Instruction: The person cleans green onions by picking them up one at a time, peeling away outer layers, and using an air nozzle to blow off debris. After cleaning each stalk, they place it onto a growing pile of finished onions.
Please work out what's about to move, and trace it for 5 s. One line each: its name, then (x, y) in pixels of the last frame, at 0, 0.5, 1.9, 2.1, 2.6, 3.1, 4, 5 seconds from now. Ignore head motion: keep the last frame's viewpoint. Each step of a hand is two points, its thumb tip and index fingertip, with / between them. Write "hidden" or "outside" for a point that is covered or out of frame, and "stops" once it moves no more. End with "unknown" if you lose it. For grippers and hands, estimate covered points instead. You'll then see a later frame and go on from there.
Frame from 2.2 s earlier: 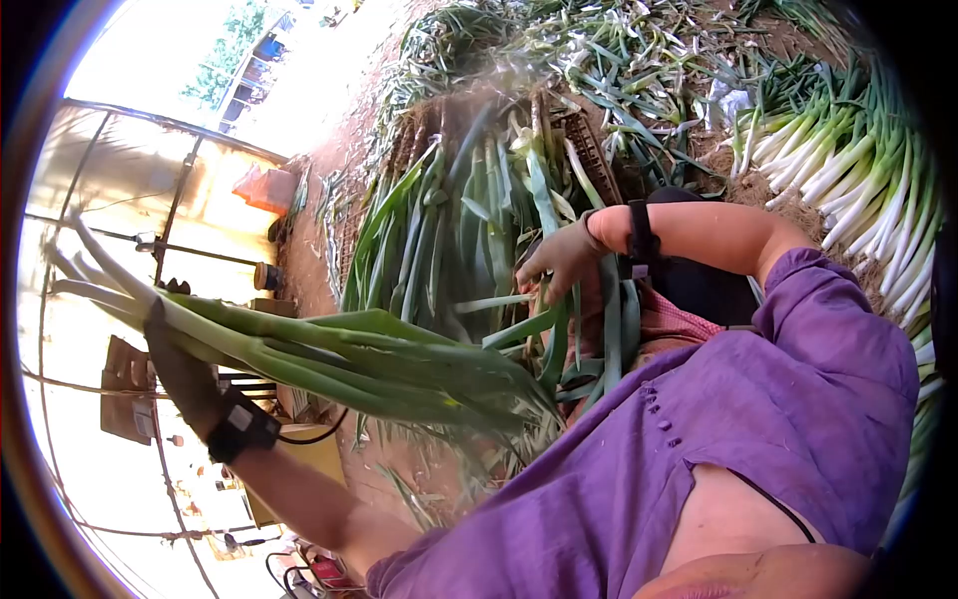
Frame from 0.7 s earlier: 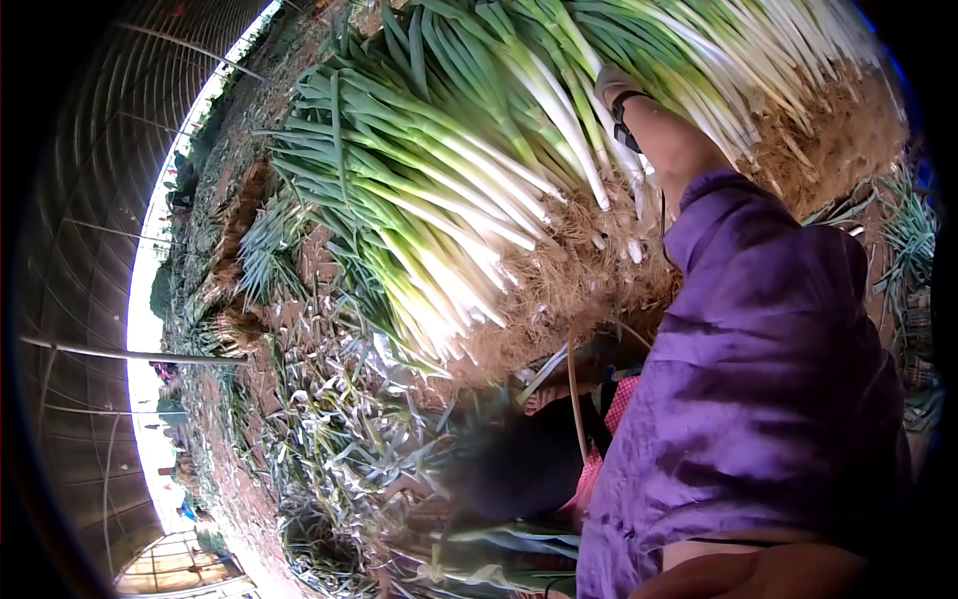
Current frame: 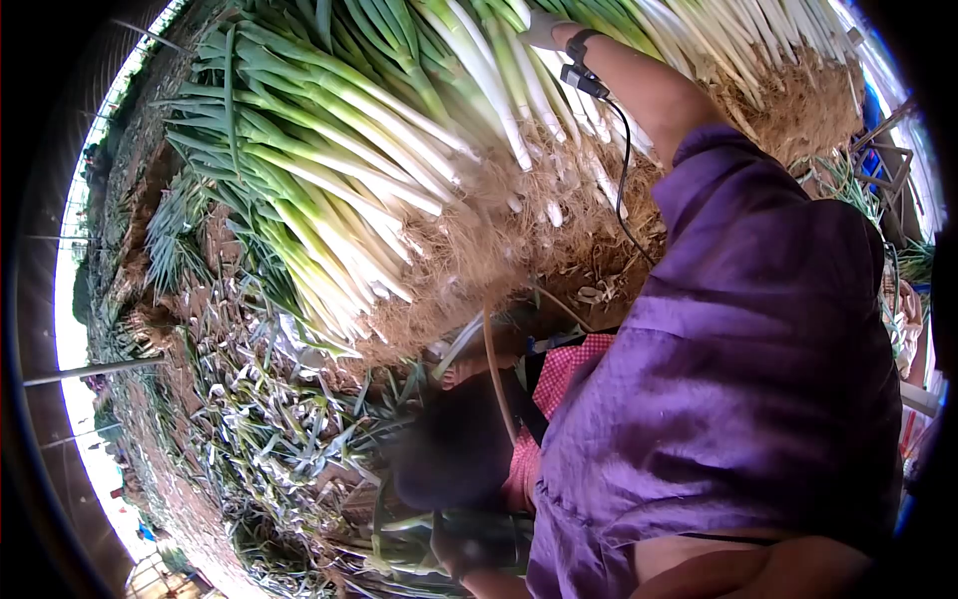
bunch of green onions: (442, 539) (447, 569) outside outside (497, 590) (502, 586) outside outside
left hand: (440, 513)/(454, 505) (441, 579)/(428, 571) outside outside (494, 585)/(500, 577) (485, 594)/(483, 578) outside/(494, 592) outside/(465, 588)
right hand: (512, 37)/(531, 21) (357, 255)/(354, 237) outside outside (385, 542)/(365, 519) (473, 522)/(468, 509) (320, 584)/(269, 564) (233, 458)/(228, 450)

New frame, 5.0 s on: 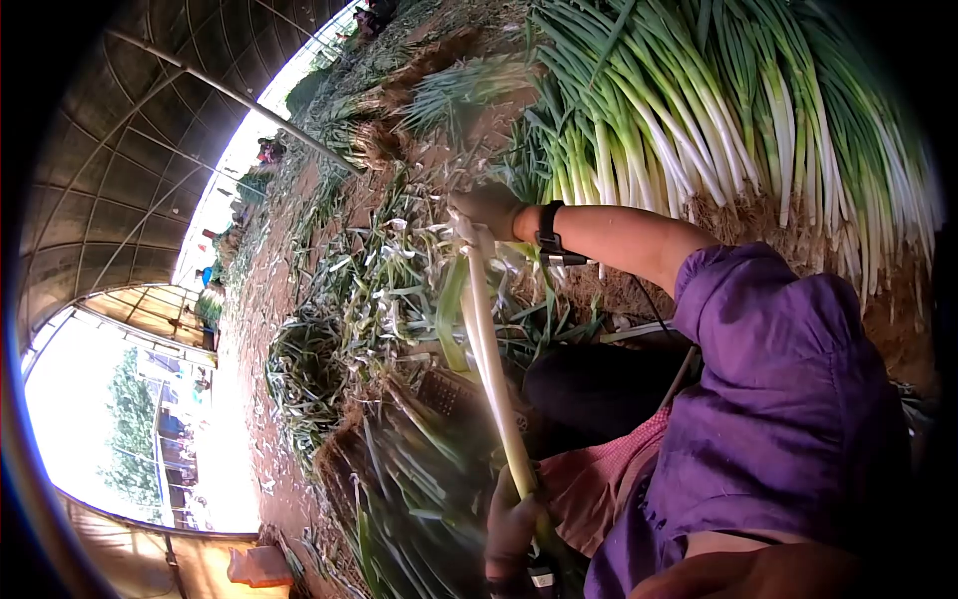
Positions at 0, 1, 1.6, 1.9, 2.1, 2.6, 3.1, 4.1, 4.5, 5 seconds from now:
bunch of green onions: (516, 457) (489, 482) (566, 400) (574, 193) (645, 8) (801, 105) (801, 97) hidden hidden hidden
air nozzle with hose: hidden hidden hidden hidden hidden hidden hidden (523, 405) (461, 447) (460, 399)
left hand: (538, 493)/(536, 470) (518, 486)/(506, 484) (565, 437)/(564, 433) (520, 459)/(520, 453) (492, 449)/(484, 441) (610, 407)/(608, 402) (644, 417)/(643, 412) (574, 441)/(548, 427) (489, 459)/(491, 448) (489, 411)/(483, 405)
right hand: (464, 219)/(465, 212) (451, 220)/(443, 192) (527, 300)/(517, 296) (581, 72)/(576, 62) outside (814, 151)/(821, 141) (808, 150)/(818, 127) (492, 407)/(499, 416) (570, 477)/(574, 468) (455, 412)/(459, 379)

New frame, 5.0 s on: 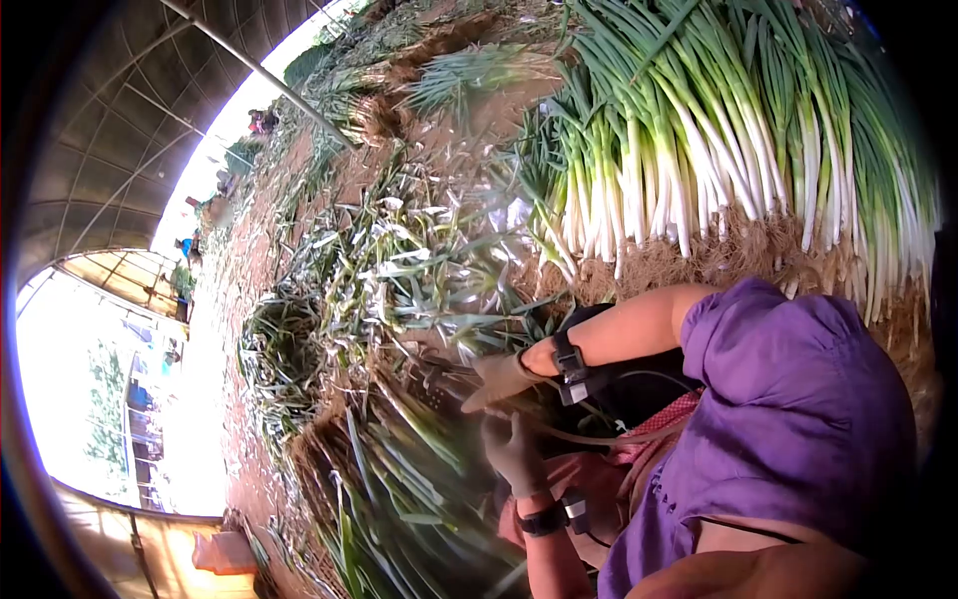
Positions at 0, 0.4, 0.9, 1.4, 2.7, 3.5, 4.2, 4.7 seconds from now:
air nozzle with hose: (479, 398) (470, 348) (459, 360) (476, 364) (554, 445) (619, 416) (600, 453) (558, 446)
bunch of green onions: (446, 449) (426, 430) (445, 425) (373, 539) (479, 495) (521, 484) (526, 479) (525, 477)
left hand: (514, 414)/(506, 406) (442, 417)/(429, 425) (463, 421)/(451, 427) (376, 522)/(369, 523) (467, 483)/(477, 489) (586, 460)/(571, 471) (547, 473)/(536, 485) (537, 471)/(535, 482)
right hand: (474, 413)/(475, 375) (468, 372)/(471, 348) (464, 374)/(470, 367) (478, 376)/(488, 360) (573, 462)/(577, 451) (651, 427)/(646, 422) (640, 459)/(628, 448) (584, 457)/(584, 448)

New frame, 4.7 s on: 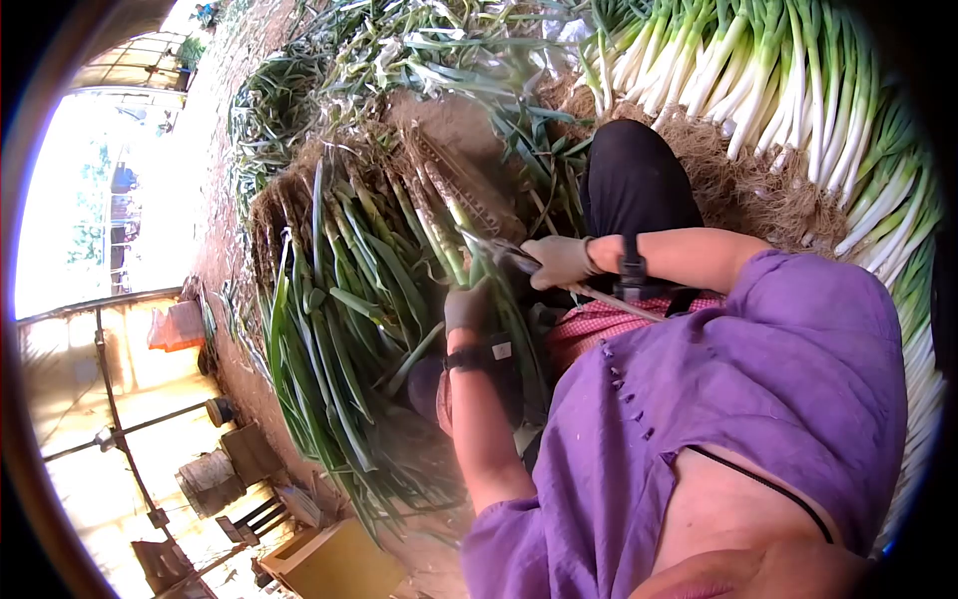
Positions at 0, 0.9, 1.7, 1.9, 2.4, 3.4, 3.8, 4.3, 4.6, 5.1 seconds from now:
air nozzle with hose: (519, 259) (496, 222) (530, 276) (544, 284) (499, 261) (519, 278) (503, 288) (462, 236) (451, 223) (490, 235)
left hand: (487, 279)/(481, 290) (480, 276)/(483, 289) (476, 295)/(468, 303) (475, 293)/(469, 303) (477, 293)/(470, 301) (461, 295)/(459, 294) (456, 292)/(451, 293) (468, 291)/(454, 299) (471, 293)/(462, 304) (440, 390)/(432, 390)
right hand: (541, 284)/(545, 274) (509, 244)/(515, 238) (562, 298)/(563, 293) (575, 315)/(570, 299) (518, 275)/(517, 264) (554, 306)/(552, 298) (534, 312)/(534, 298) (479, 256)/(490, 253) (466, 245)/(474, 238) (506, 256)/(509, 245)

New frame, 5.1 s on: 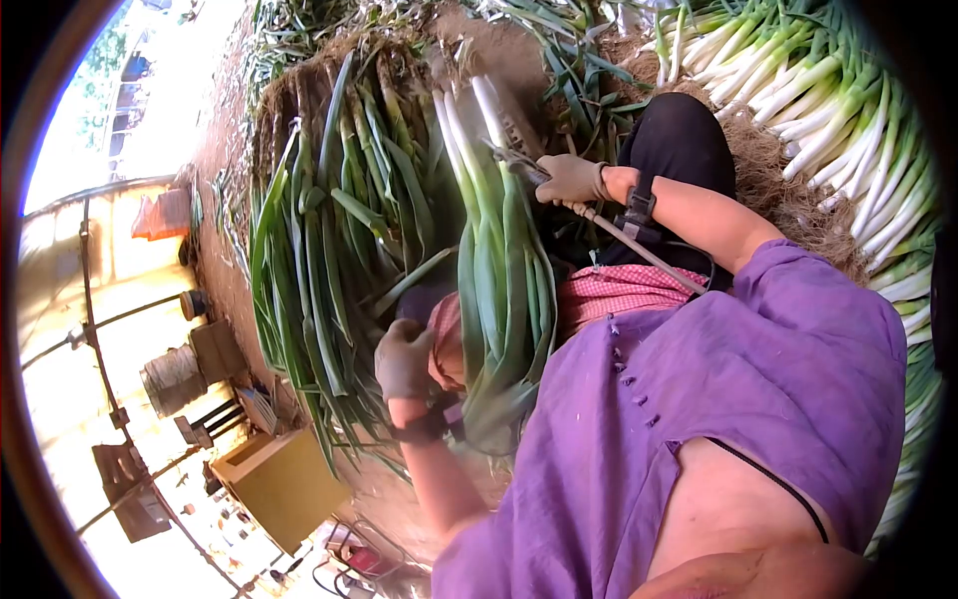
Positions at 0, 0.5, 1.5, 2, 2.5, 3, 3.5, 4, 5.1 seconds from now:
air nozzle with hose: (528, 169) (528, 169) (524, 152) (530, 146) (520, 152) (534, 188) (543, 198) (541, 186) (506, 174)
single green onion: hidden hidden hidden (329, 176) (321, 190) (204, 247) (415, 174) (372, 225) (470, 183)
left hand: (437, 326)/(426, 322) (378, 280)/(375, 279) (304, 324)/(295, 334) (361, 182)/(347, 180) (352, 194)/(333, 190) (218, 249)/(218, 241) (425, 191)/(398, 183) (370, 253)/(361, 249) (495, 189)/(466, 196)
right hand: (541, 196)/(546, 185) (544, 197)/(550, 182) (536, 180)/(546, 167) (543, 176)/(555, 165) (533, 184)/(547, 175) (537, 218)/(551, 215) (550, 229)/(562, 228) (554, 223)/(566, 219) (525, 208)/(532, 201)

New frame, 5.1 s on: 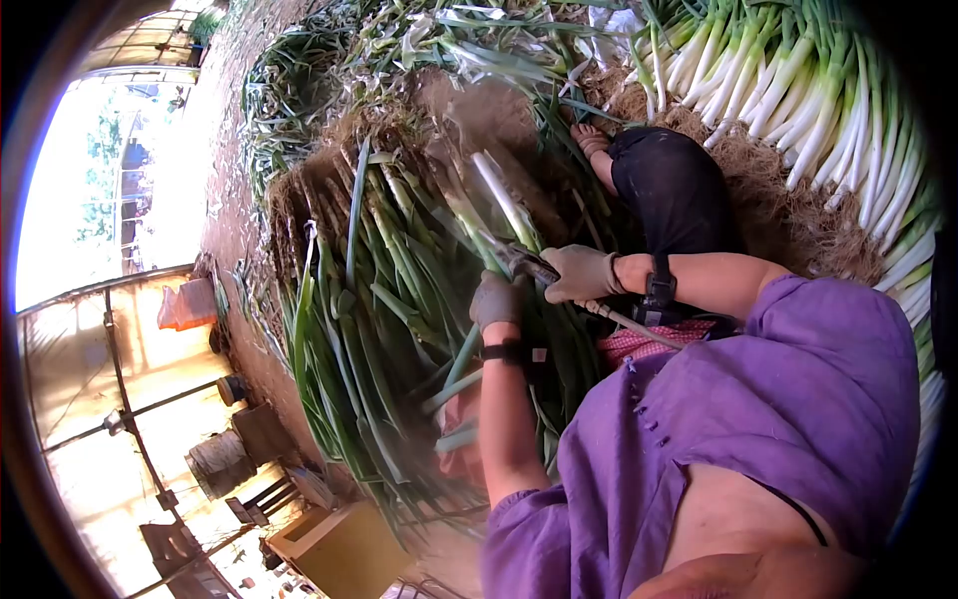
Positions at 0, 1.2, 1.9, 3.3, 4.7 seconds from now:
air nozzle with hose: (530, 267) (521, 206) hidden hidden hidden
bunch of green onions: (531, 292) (530, 302) (490, 275) (465, 299) (495, 375)
single green onion: (495, 273) (509, 298) (469, 266) hidden hidden
left hand: (520, 273)/(493, 283) (538, 322)/(513, 326) (477, 269)/(488, 265) (484, 339)/(486, 309) (530, 388)/(489, 370)
right hand: (554, 299)/(558, 287) (531, 235)/(544, 219) (514, 265)/(486, 257) (440, 324)/(442, 268) (491, 159)/(473, 144)

